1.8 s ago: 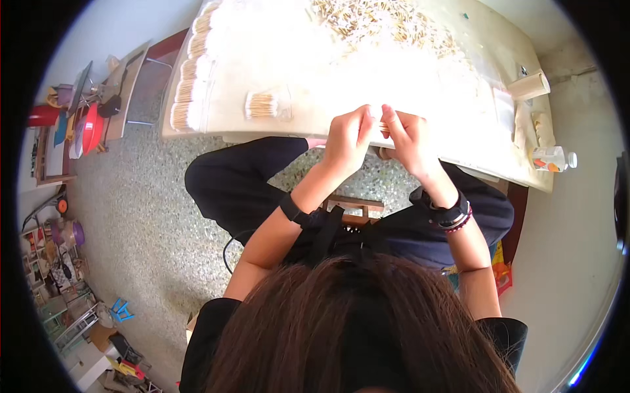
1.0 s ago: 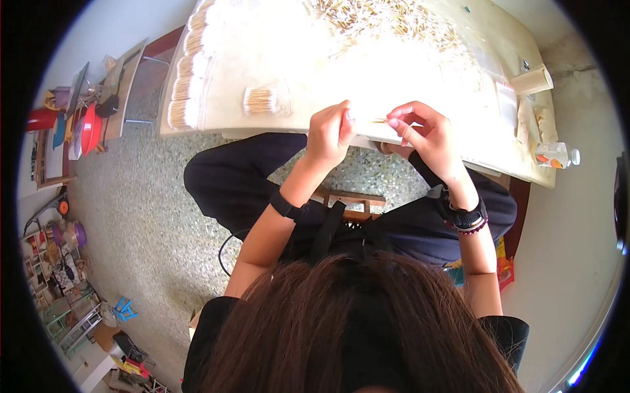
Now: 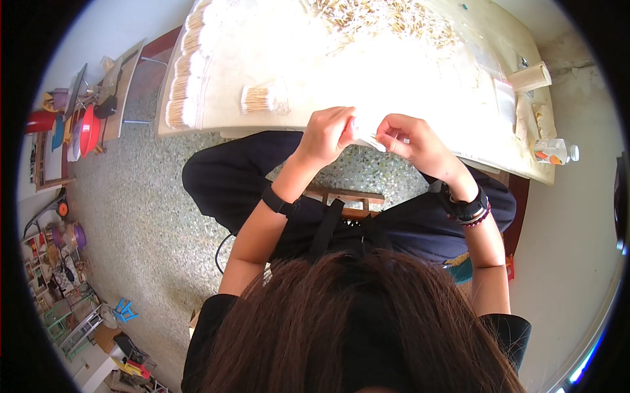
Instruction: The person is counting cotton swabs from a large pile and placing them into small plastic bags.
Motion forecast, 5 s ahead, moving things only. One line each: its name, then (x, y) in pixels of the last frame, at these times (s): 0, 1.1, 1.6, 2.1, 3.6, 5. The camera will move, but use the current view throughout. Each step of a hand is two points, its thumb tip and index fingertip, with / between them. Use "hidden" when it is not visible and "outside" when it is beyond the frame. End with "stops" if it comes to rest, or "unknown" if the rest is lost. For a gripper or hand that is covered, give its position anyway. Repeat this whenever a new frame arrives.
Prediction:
small bunch of cotton swabs: (362, 139) (361, 143) (375, 151) (377, 134) (392, 125) (384, 142)
left hand: (361, 120)/(354, 121) (357, 133)/(346, 132) (368, 148)/(355, 143) (366, 130)/(364, 125) (374, 123)/(365, 117) (379, 130)/(370, 121)
right hand: (379, 142)/(381, 140) (379, 140)/(372, 138) (382, 128)/(369, 150) (377, 118)/(386, 146) (394, 105)/(394, 131) (373, 124)/(393, 155)

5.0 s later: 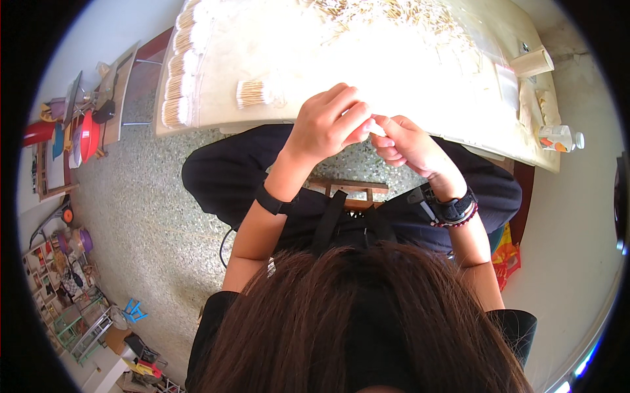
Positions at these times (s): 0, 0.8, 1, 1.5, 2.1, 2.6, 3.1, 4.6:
small bunch of cotton swabs: (382, 132) (372, 111) (370, 116) (366, 116) (366, 126) (376, 108) (376, 107) (371, 101)
small plastic bag of cotton swabs: (255, 92) (255, 92) (255, 92) (255, 92) (251, 93) (330, 105) (336, 106) (339, 103)
left hand: (376, 119)/(367, 110) (352, 89)/(348, 107) (359, 99)/(353, 107) (356, 104)/(351, 115) (281, 89)/(273, 90) (362, 112)/(357, 100) (355, 113)/(346, 94) (366, 115)/(367, 91)
right hand: (370, 113)/(392, 144) (371, 92)/(380, 120) (365, 102)/(378, 132) (363, 105)/(379, 133) (360, 116)/(367, 140) (376, 99)/(378, 116) (381, 96)/(384, 97) (374, 87)/(377, 90)

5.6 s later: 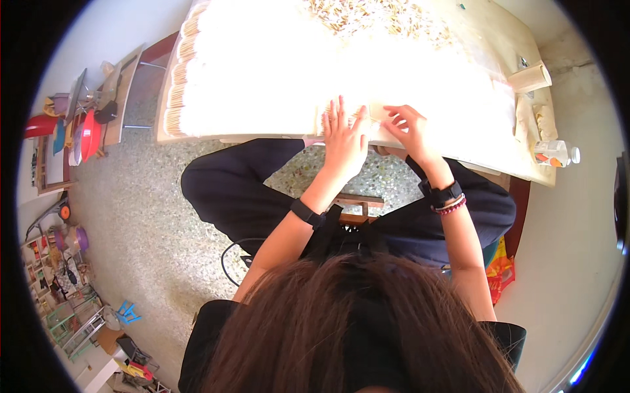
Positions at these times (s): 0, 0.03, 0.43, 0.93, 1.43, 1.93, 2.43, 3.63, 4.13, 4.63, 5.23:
small bunch of cotton swabs: (373, 114) (373, 115) (360, 118) hidden hidden hidden hidden hidden hidden hidden hidden
small plastic bag of cotton swabs: (338, 119) (339, 119) (339, 118) (337, 118) (338, 118) (332, 124) (318, 123) hidden (286, 105) stops
handful of cotton swabs: hidden hidden hidden hidden hidden hidden hidden (364, 8) outside outside (389, 89)
left hand: (363, 133)/(364, 108) (363, 133)/(364, 107) (362, 136)/(367, 106) (359, 141)/(358, 104) (362, 143)/(357, 103) (361, 145)/(351, 108) (359, 151)/(340, 107) (373, 12)/(367, 9) outside outside (374, 81)/(385, 82)
right hand: (385, 120)/(387, 104) (384, 123)/(386, 108) (377, 126)/(376, 116) (368, 116)/(377, 88) (366, 116)/(371, 84) (369, 127)/(372, 91) (375, 122)/(376, 100) (369, 126)/(366, 115) (368, 125)/(366, 121) (374, 114)/(372, 105) (369, 84)/(365, 78)

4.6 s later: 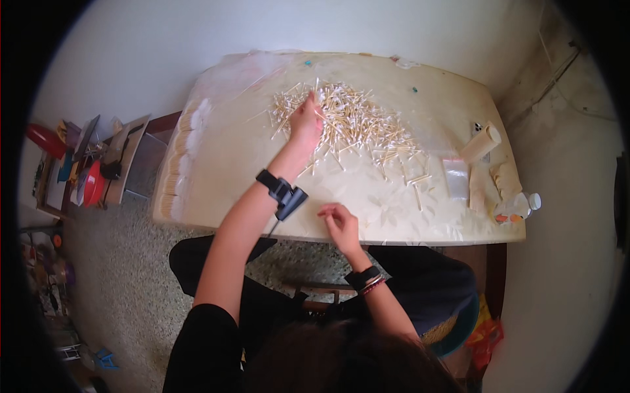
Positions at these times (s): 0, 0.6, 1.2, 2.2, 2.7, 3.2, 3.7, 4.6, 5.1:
handful of cotton swabs: (317, 108) (339, 190) (328, 189) (337, 207) (332, 201) (329, 203) (330, 193) (334, 191) (334, 183)
left hand: (312, 92)/(315, 107) (327, 183)/(337, 183) (325, 186)/(323, 179) (348, 214)/(349, 191) (326, 198)/(327, 194) (325, 211)/(325, 192) (328, 200)/(326, 178) (330, 200)/(327, 175) (334, 191)/(329, 167)
right hand: (327, 213)/(325, 205) (319, 188)/(317, 182) (324, 191)/(321, 194) (321, 205)/(321, 189) (333, 209)/(338, 171) (324, 222)/(334, 190) (327, 213)/(336, 181) stops

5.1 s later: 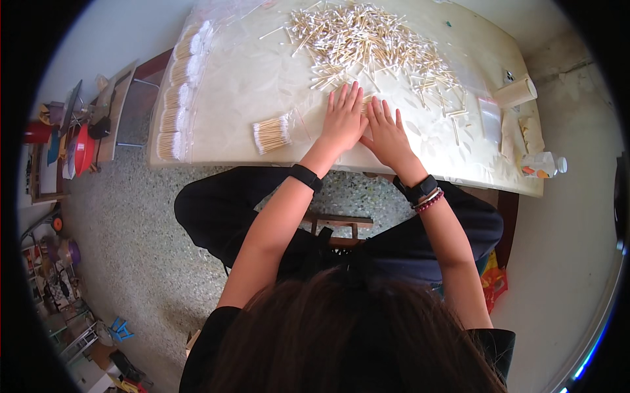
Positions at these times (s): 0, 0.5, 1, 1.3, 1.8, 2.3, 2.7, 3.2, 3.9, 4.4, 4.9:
handful of cotton swabs: (365, 108) (365, 116) (365, 124) (364, 125) (363, 128) (362, 139) (363, 134) (363, 125) stops
left hand: (364, 117)/(359, 90) (363, 129)/(360, 101) (359, 139)/(360, 109) unknown
right hand: (357, 136)/(370, 105) (371, 128)/(375, 102) (364, 141)/(372, 114) (363, 146)/(372, 118) (366, 155)/(372, 124) (363, 165)/(367, 137) (364, 159)/(369, 132) (363, 150)/(371, 125) (362, 149)/(371, 124) (378, 133)/(388, 110) (389, 111)/(389, 98)

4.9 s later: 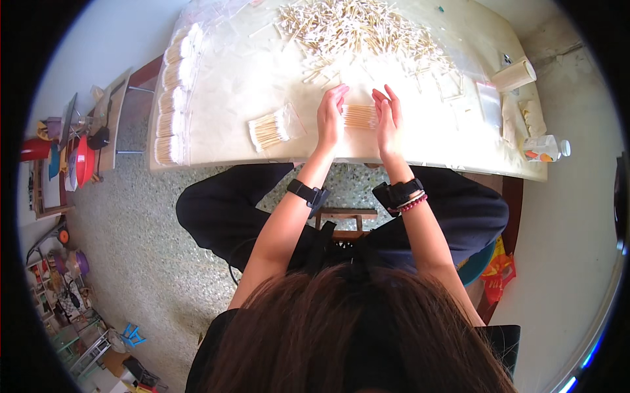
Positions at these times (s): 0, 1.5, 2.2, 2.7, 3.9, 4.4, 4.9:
left hand: (333, 91)/(345, 84) (329, 107)/(325, 92) (360, 155)/(357, 124) (362, 156)/(357, 125) (363, 147)/(351, 117) (358, 133)/(349, 110) (356, 125)/(349, 107)
right hand: (386, 101)/(385, 87) (388, 109)/(391, 93) (369, 154)/(363, 125) (368, 153)/(365, 126) (367, 139)/(372, 117) (364, 138)/(372, 114) (365, 135)/(372, 117)

